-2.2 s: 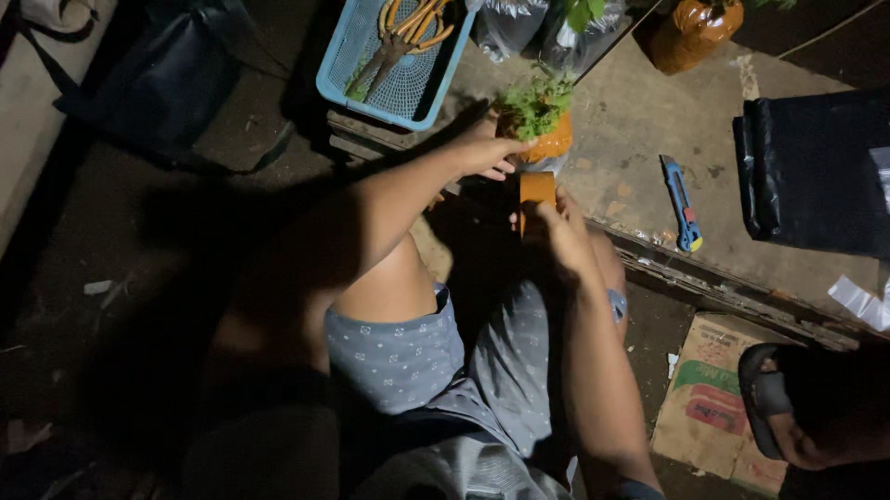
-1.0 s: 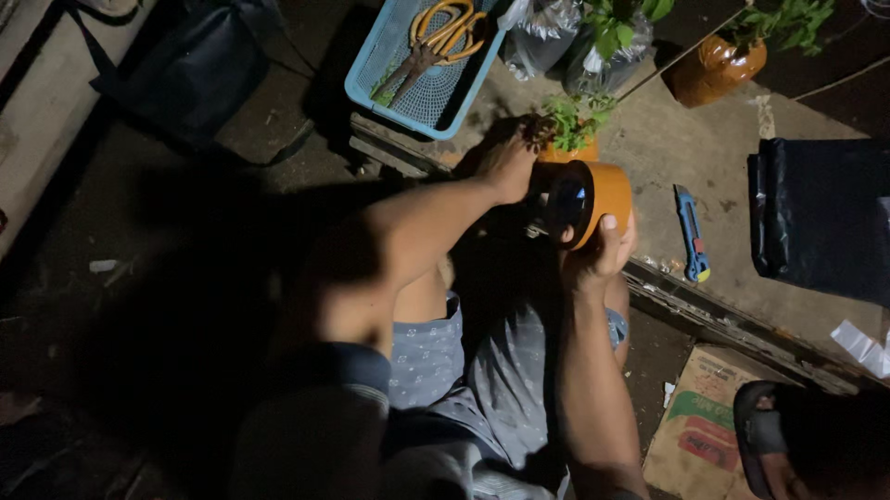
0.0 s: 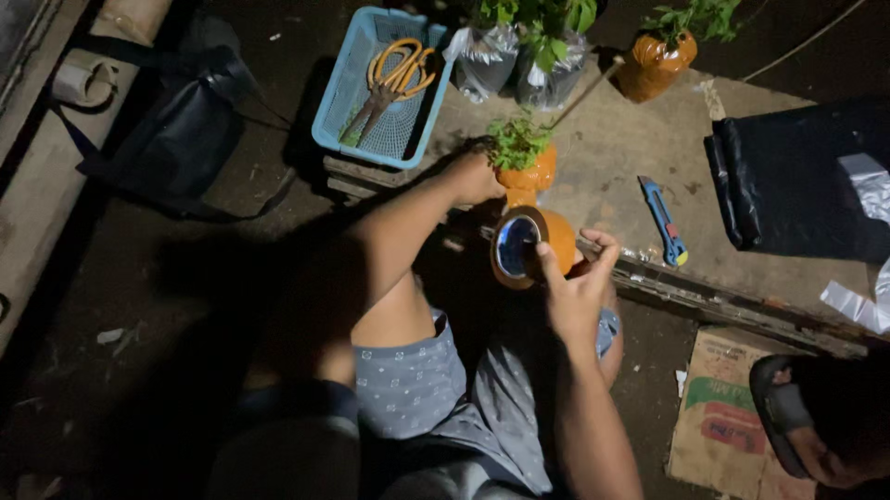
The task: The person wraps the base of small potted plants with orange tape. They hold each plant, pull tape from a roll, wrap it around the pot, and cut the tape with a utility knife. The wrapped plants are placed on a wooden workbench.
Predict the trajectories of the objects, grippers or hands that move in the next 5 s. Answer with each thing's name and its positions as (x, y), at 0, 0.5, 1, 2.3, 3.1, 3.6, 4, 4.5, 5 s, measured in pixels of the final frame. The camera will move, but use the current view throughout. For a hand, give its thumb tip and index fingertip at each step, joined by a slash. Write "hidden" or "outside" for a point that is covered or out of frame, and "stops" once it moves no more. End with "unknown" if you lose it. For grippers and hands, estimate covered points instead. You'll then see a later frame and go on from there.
orange tape roll: (533, 246) (486, 215) (441, 194) (399, 169) (401, 170) (403, 179) (406, 179) (402, 179) (379, 197)
small staked plant in orange-taped pot: (526, 161) (516, 161) (516, 161) (516, 161) (516, 161) (516, 161) (507, 158) stops
blue utility knife: (663, 222) (663, 222) (663, 222) (511, 240) (507, 211) (603, 185) (620, 213) stops
left hand: (523, 191)/(533, 161) (459, 156)/(444, 171) (509, 250)/(481, 194) (439, 214)/(442, 192) (441, 214)/(446, 190) (444, 216)/(449, 194) (453, 215)/(456, 191) (454, 210)/(456, 183) (434, 233)/(431, 203)
right hand: (544, 251)/(582, 236) (445, 249)/(467, 227) (407, 281)/(406, 264) (497, 256)/(496, 242) (486, 224)/(499, 217) (579, 196)/(603, 184) (481, 209)/(536, 132) (485, 183)/(523, 133) (481, 187)/(526, 133)

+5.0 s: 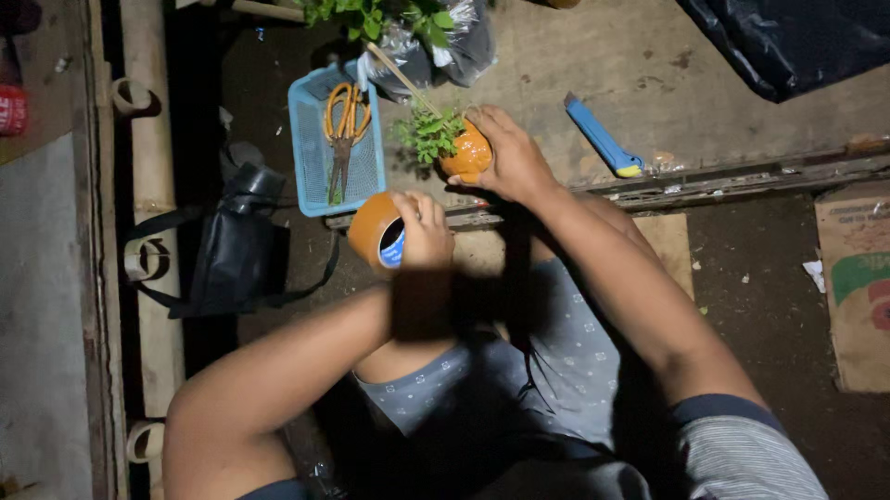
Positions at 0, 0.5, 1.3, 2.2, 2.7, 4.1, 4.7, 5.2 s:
orange tape roll: (381, 232) (378, 226) (408, 227) (419, 221) (419, 222) (454, 234) (413, 152) (414, 133)
small staked plant in orange-taped pot: (459, 147) (467, 143) (469, 141) (486, 149) (511, 127) (504, 147) stops
left hand: (443, 239)/(430, 213) (427, 219)/(417, 195) (456, 233)/(450, 204) (470, 232)/(463, 197) (476, 252)/(467, 210) (473, 241)/(484, 162) (415, 154)/(355, 74) (412, 130)/(331, 51)
right hand: (454, 182)/(469, 110) (463, 179)/(480, 110) (489, 169)/(488, 96) (512, 186)/(506, 81) (503, 150)/(534, 105) (532, 131)/(540, 137) (652, 202)/(662, 177) (777, 284)/(747, 260)

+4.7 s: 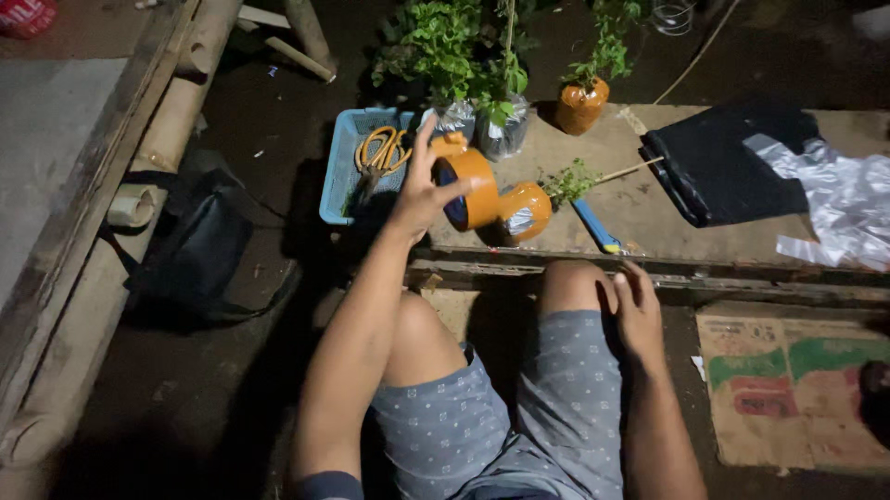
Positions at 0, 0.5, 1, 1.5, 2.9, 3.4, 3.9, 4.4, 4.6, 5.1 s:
orange tape roll: (466, 187) (483, 170) (504, 195) (554, 256) (514, 264) (511, 280) (540, 224) (547, 253) (547, 253) (540, 259)
left hand: (475, 187)/(436, 116) (492, 164)/(434, 92) (519, 197)/(456, 104) (563, 261)/(546, 230) (481, 196)/(509, 206) (498, 232)/(498, 230) (516, 168)/(507, 167) (510, 166)/(501, 176) (513, 172)/(507, 185) (487, 194)/(475, 183)
right hand: (618, 279)/(621, 264) (698, 354)/(672, 339) (746, 371)/(714, 349) (680, 376)/(691, 314) (529, 299)/(527, 280) (529, 299)/(522, 299) (554, 240)/(553, 249) (555, 248)/(554, 263) (556, 248)/(555, 265) (547, 255)/(545, 265)

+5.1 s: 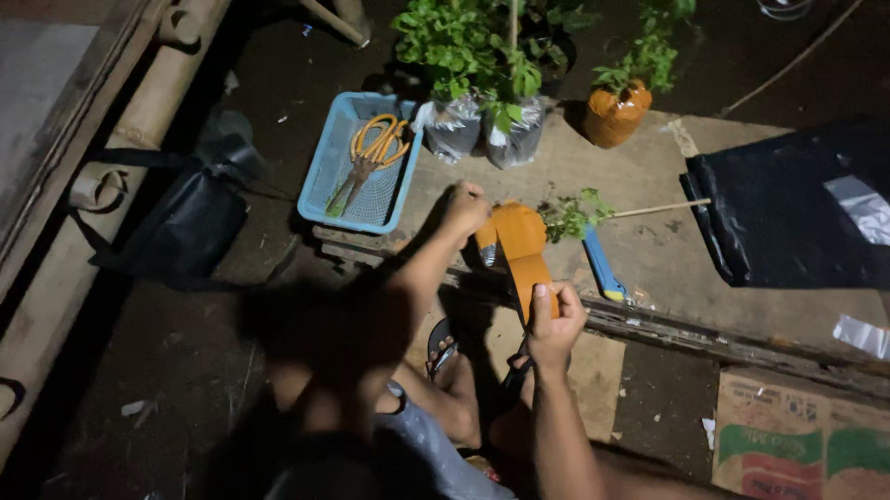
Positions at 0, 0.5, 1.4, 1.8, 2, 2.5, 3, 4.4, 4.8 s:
orange tape roll: (533, 287) (532, 284) (538, 285) (539, 273) (529, 256) (544, 270) (544, 283) (552, 278) (526, 249)
small staked plant in orange-taped pot: (517, 232) (540, 230) (535, 237) (539, 233) (535, 221) (518, 229) (533, 232) (540, 231) (525, 216)
left hand: (494, 200)/(484, 185) (500, 269)/(541, 211) (501, 276)/(529, 210) (515, 274)/(539, 222) (517, 268)/(532, 214) (502, 269)/(524, 207) (508, 289)/(550, 230) (519, 292)/(552, 224) (501, 261)/(530, 208)
right hand: (541, 285)/(538, 295) (541, 281)/(538, 292) (543, 280)/(534, 287) (545, 272)/(538, 267) (544, 257)/(532, 256) (551, 261)/(553, 285) (552, 275)/(551, 292) (563, 270)/(552, 282) (536, 243)/(531, 254)

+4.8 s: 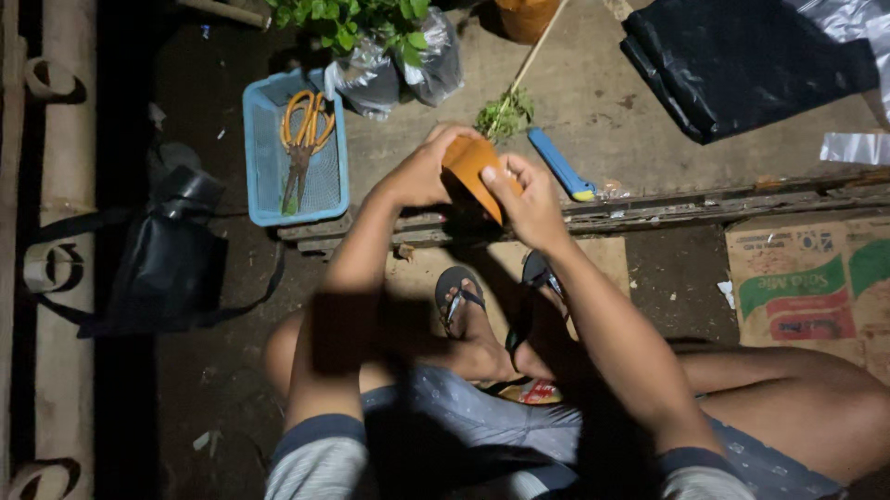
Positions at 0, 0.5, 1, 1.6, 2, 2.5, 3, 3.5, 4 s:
orange tape roll: (481, 181) (504, 208) (497, 237) (497, 231) (502, 242) (502, 242) (500, 244) (502, 241) (499, 248)
blue utility knife: (560, 164) (560, 164) (560, 164) (560, 164) (560, 164) (619, 168) (615, 164) (610, 160) (626, 164)
left hand: (468, 201)/(477, 137) (465, 159)/(457, 115) (475, 128)/(468, 132) (453, 184)/(445, 182) (509, 239)/(481, 181) (512, 240)/(478, 171) (513, 242)/(476, 171) (516, 241)/(509, 202) (514, 255)/(508, 214)
right hand: (487, 172)/(488, 184) (502, 201)/(507, 213) (495, 218)/(501, 234) (500, 223)/(493, 223) (548, 186)/(563, 183) (656, 182)/(642, 154) (565, 187)/(574, 190) (636, 157)/(648, 128) (460, 194)/(436, 140)

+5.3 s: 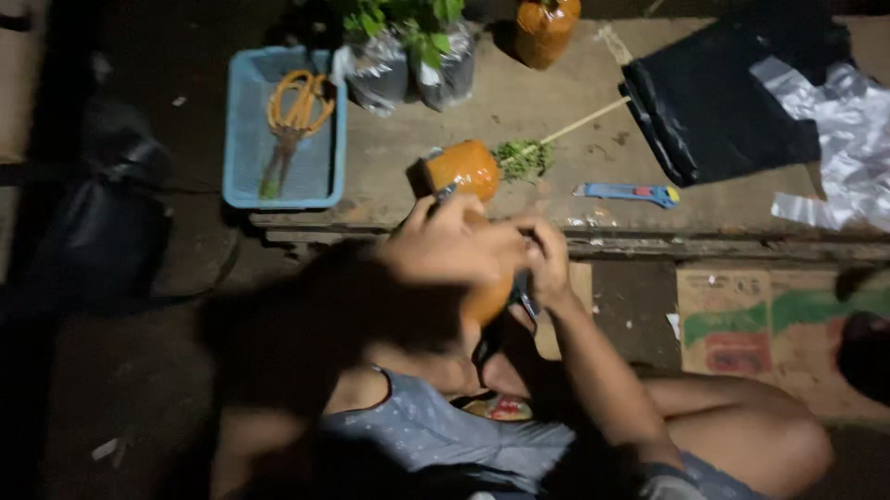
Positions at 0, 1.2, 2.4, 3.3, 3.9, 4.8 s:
orange tape roll: (487, 296) (474, 253) (472, 228) (466, 233) (465, 240) (474, 251)
left hand: (482, 321)/(538, 251) (430, 144)/(411, 115) (452, 134)/(426, 117) (452, 128)/(449, 116) (481, 198)/(456, 167) (490, 200)/(473, 174)
right hand: (523, 248)/(505, 221) (471, 249)/(472, 257) (472, 226)/(467, 235) (464, 236)/(463, 243) (463, 245)/(458, 242) (477, 248)/(476, 260)

